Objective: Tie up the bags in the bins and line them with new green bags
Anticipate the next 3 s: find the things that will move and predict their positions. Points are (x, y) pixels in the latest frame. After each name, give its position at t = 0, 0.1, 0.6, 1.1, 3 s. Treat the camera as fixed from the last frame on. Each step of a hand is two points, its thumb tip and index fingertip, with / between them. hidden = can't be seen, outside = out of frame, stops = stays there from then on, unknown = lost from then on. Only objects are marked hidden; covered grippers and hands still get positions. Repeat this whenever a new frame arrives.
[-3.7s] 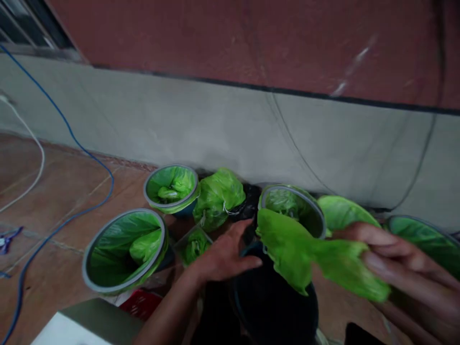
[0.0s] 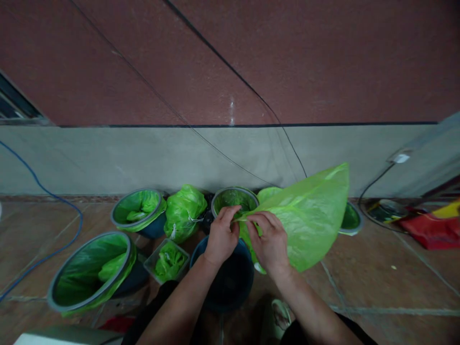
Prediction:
green plastic bin bag: (302, 218) (295, 220) (273, 234) (278, 229) (272, 210)
left hand: (233, 224)/(243, 208) (232, 226)/(241, 211) (214, 222)/(221, 214) (212, 213)/(212, 213) (200, 222)/(209, 218)
right hand: (249, 220)/(245, 222) (255, 219)/(251, 219) (331, 203)/(332, 202) (354, 207)/(360, 206) (364, 214)/(357, 204)

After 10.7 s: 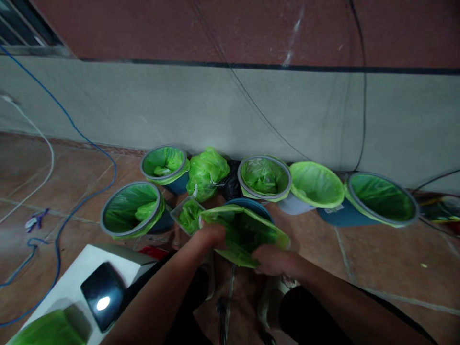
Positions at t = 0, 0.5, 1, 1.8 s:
left hand: (225, 249)/(222, 243) (235, 207)/(236, 206) (246, 206)/(246, 207) (248, 202)/(246, 206)
right hand: (258, 269)/(257, 264) (256, 215)/(255, 218) unknown

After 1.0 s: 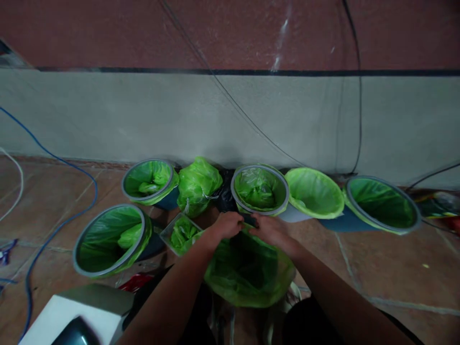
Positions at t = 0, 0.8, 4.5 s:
green plastic bin bag: (248, 266) (253, 264) (258, 259)
left hand: (243, 227)/(243, 227) (245, 224)/(243, 227) (231, 222)/(232, 224)

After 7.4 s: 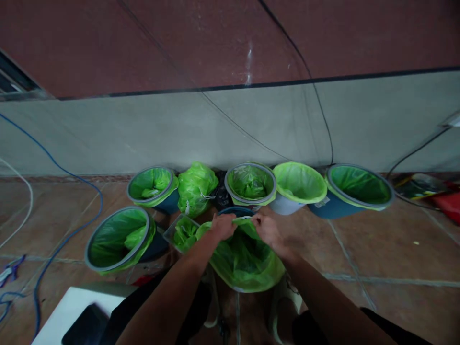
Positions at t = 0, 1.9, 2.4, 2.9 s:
green plastic bin bag: (244, 255) (241, 240) stops
left hand: (234, 226)/(235, 219) (205, 234)/(205, 236) unknown
right hand: (253, 220)/(251, 223) (274, 234)/(268, 238) unknown

